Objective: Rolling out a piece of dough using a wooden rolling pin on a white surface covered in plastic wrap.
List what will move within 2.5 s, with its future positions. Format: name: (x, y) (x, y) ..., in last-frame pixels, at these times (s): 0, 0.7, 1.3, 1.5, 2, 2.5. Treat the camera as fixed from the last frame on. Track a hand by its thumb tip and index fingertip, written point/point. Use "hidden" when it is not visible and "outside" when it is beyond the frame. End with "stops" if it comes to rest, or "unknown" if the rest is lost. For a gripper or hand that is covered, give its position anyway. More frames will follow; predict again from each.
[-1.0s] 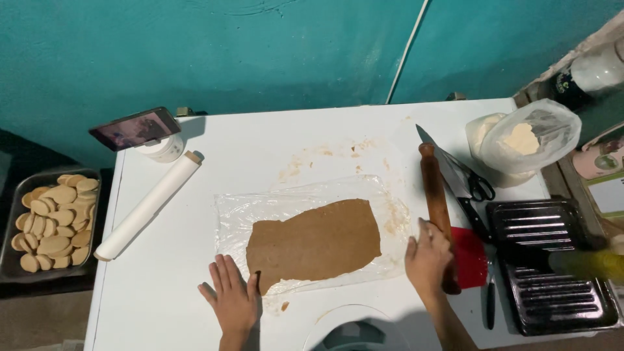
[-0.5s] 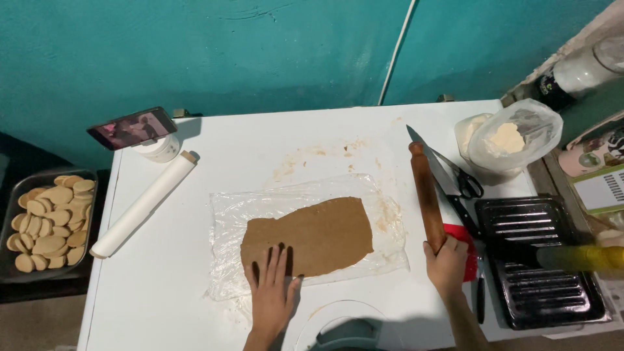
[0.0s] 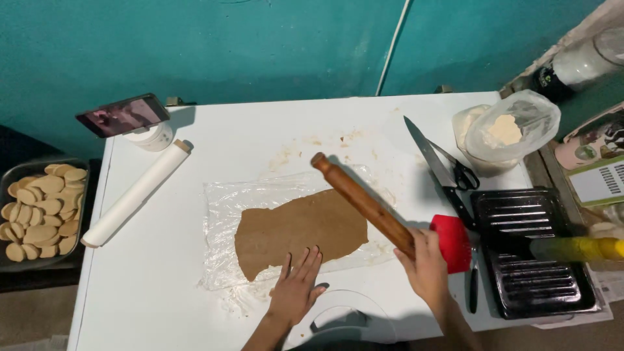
wooden rolling pin: (375, 212) (320, 249) (316, 222) (323, 248) (326, 250) (319, 201)
left hand: (323, 285)/(317, 252) (295, 267)/(277, 236) (283, 209)/(267, 186) (292, 265)/(276, 237) (279, 272)/(282, 245) (285, 199)/(275, 177)
right hand: (398, 249)/(414, 227) (355, 254)/(356, 224) (350, 208)/(358, 181) (360, 261)/(365, 233) (374, 262)/(370, 241) (349, 191)/(353, 164)

